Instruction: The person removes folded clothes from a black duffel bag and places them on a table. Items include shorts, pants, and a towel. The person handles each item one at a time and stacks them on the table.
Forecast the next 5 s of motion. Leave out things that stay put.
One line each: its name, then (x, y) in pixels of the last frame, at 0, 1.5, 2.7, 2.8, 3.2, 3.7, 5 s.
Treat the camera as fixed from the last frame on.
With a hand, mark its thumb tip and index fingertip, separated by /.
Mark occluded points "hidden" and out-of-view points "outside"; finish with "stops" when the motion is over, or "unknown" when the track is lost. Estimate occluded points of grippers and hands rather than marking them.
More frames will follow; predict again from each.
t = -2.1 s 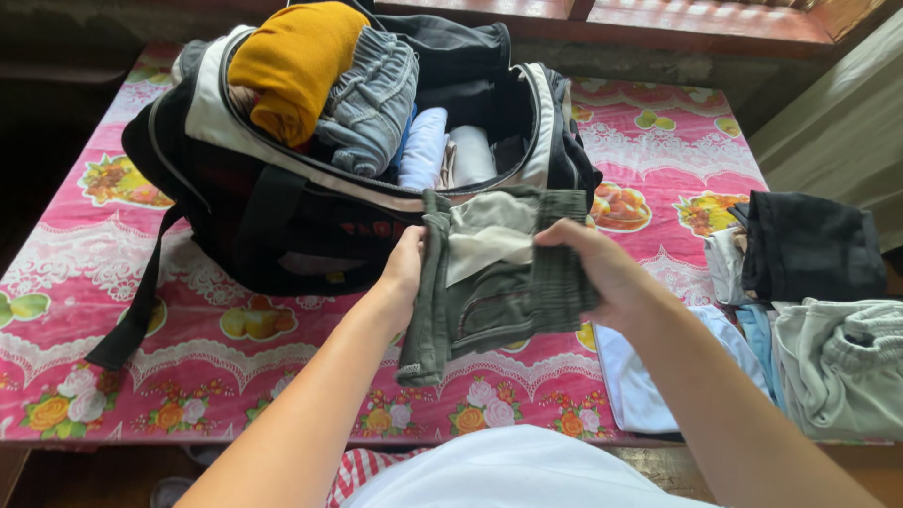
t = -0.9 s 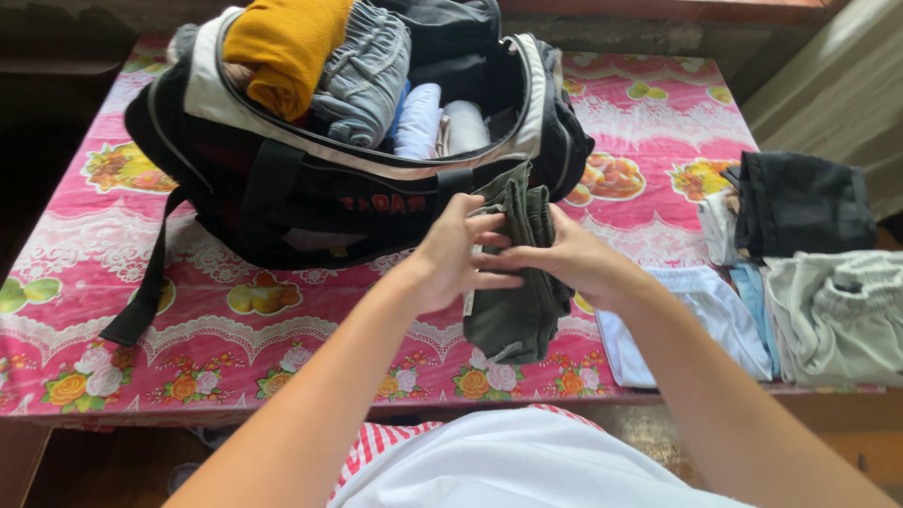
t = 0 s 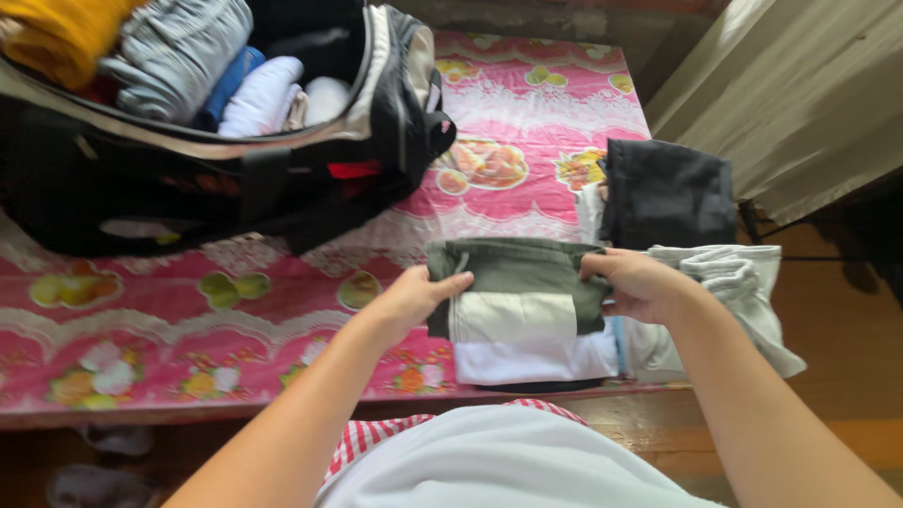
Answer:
olive green shorts: (516, 289) (545, 326) stops
white shorts: (262, 97) (262, 97) (253, 10) (224, 8) (271, 108) (389, 162) (450, 199)
left hand: (467, 278)/(466, 287) (287, 148)/(288, 141) (216, 18)/(257, 34) (242, 20)/(281, 49) (241, 94)/(303, 80) (348, 153)/(407, 149) (354, 141)/(362, 118)
right hand: (580, 272)/(579, 265) (373, 152)/(363, 137) (257, 71)/(275, 43) (258, 112)/(268, 60) (327, 199)/(305, 159) (481, 166)/(458, 177) (532, 167)/(540, 138)

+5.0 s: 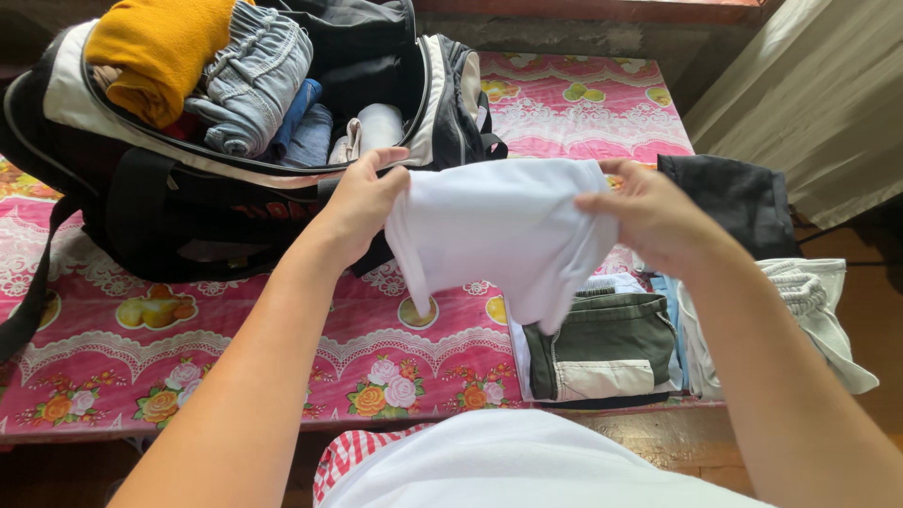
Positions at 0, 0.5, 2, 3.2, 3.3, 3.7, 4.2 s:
white shorts: (501, 229) (580, 181) (626, 332) (624, 331) (620, 332) (622, 338) (594, 327)
left hand: (409, 177)/(412, 154) (480, 155)/(475, 130) (548, 329)/(540, 341) (556, 337)/(549, 346) (547, 335)/(541, 350) (549, 333)/(542, 352) (429, 217)/(436, 223)
right hand: (581, 197)/(584, 167) (678, 167)/(694, 119) (656, 328)/(669, 306) (657, 314)/(664, 307) (656, 318)/(670, 300) (595, 333)/(590, 287) (513, 227)/(512, 199)

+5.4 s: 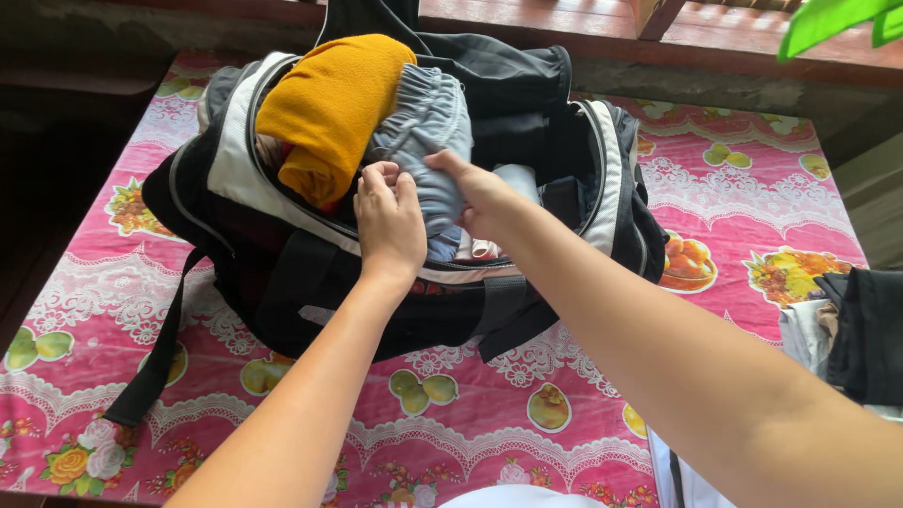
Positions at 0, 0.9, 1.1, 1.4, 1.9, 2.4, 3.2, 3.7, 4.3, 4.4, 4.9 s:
light blue-gray denim shorts: (423, 144) (602, 358) (653, 407) (636, 435) (640, 452) (617, 468) (587, 446) (668, 478) (783, 481) (882, 464) outside
left hand: (407, 177)/(395, 172) (569, 297)/(610, 285) (612, 327)/(536, 271) (564, 365)/(517, 321) (526, 404)/(508, 393) (541, 402)/(520, 358) (544, 437)/(494, 415) (617, 478)/(632, 418) (700, 356)/(670, 351) (724, 310)/(751, 347) outside/(896, 300)
right hand: (424, 157)/(421, 171) (653, 324)/(604, 319) (654, 358)/(627, 362) (700, 389)/(693, 392) (754, 408)/(702, 398) (685, 418)/(675, 420) (615, 411)/(645, 347) (679, 446)/(663, 357) (842, 418)/(778, 380) outside/(832, 372) outside

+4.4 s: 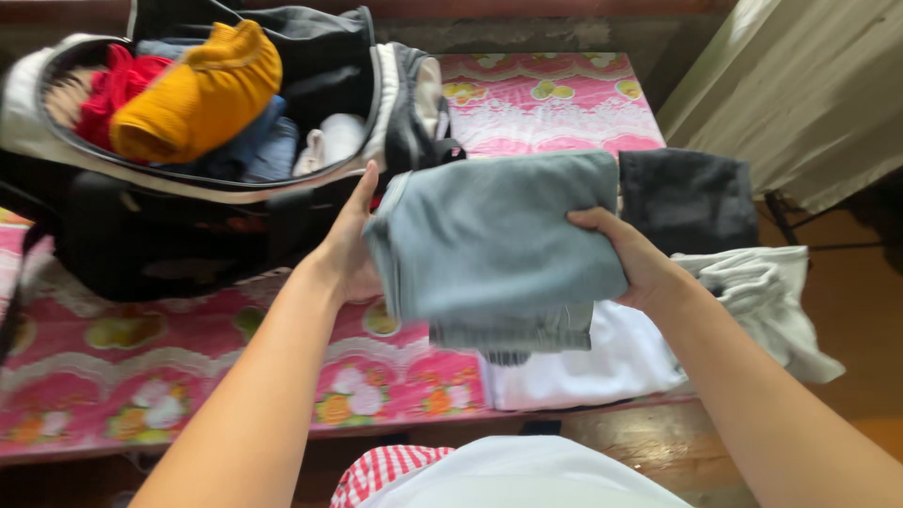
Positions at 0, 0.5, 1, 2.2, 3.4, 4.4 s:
light blue-gray denim shorts: (497, 247) (691, 168) (672, 177) (693, 191) (680, 194) (690, 194)
left hand: (381, 155)/(450, 199) (633, 173)/(619, 168) (635, 196)/(608, 203) (644, 228)/(673, 177) (625, 209)/(589, 189) (408, 197)/(429, 191)
right hand: (573, 215)/(549, 222) (773, 136)/(737, 141) (735, 182)/(731, 181) (702, 197)/(711, 154) (741, 207)/(734, 181) (507, 196)/(490, 187)

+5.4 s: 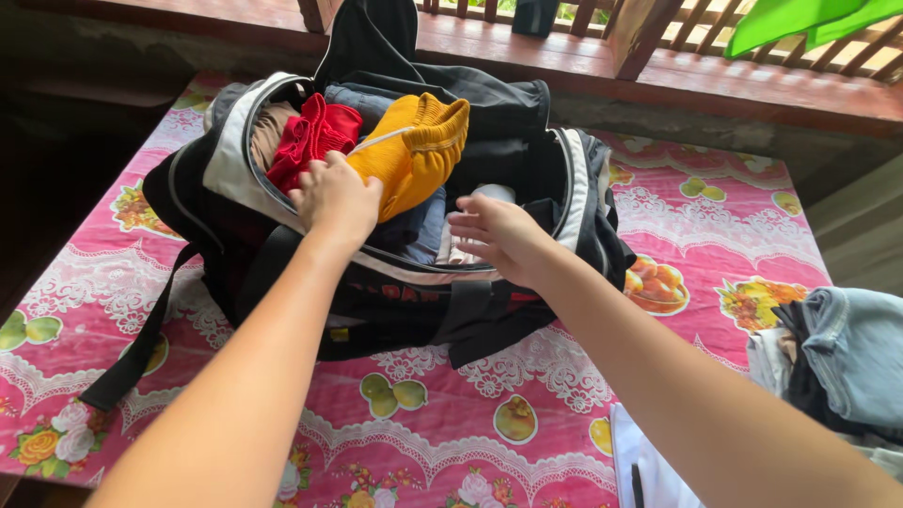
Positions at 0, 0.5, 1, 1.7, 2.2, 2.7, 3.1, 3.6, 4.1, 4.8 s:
mustard yellow shorts: (406, 152) (450, 167) (561, 320) (467, 444) (493, 444) (544, 459) (526, 453) (586, 431) (692, 325) (671, 340)
left hand: (373, 179)/(334, 159) (426, 203)/(399, 157) (503, 347)/(467, 296) (407, 440)/(354, 425) (454, 448)/(424, 418) outside/(550, 453) (509, 452)/(480, 405) (565, 426)/(584, 429) (699, 345)/(681, 336) (632, 355)/(609, 345)
right hand: (465, 201)/(456, 204) (463, 172)/(472, 172) (627, 376)/(614, 315) outside/(616, 507) (538, 497)/(531, 481) (596, 457)/(615, 430) (572, 468)/(573, 455) (665, 454)/(616, 437) (754, 364)/(720, 356) (796, 384)/(766, 363)

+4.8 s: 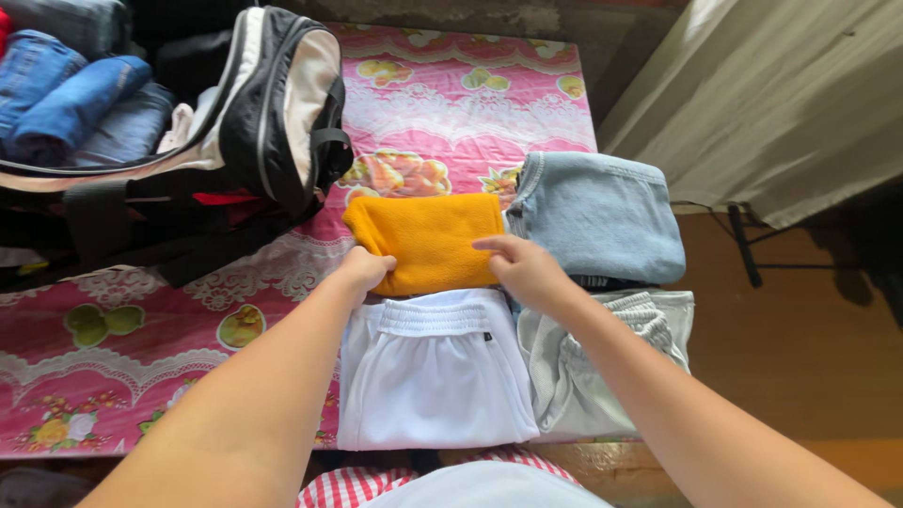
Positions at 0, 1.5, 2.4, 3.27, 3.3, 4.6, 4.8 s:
bright blue denim shorts: (78, 107) (78, 107) (86, 108) outside outside (100, 273) (66, 303)
left hand: (394, 263)/(383, 257) outside (55, 107)/(91, 116) outside outside (44, 260)/(80, 268) (35, 229)/(100, 253)
right hand: (495, 264)/(477, 249) (16, 133)/(6, 132) (88, 125)/(100, 124) outside/(4, 186) outside/(2, 198) (86, 246)/(120, 222) outside/(26, 261)

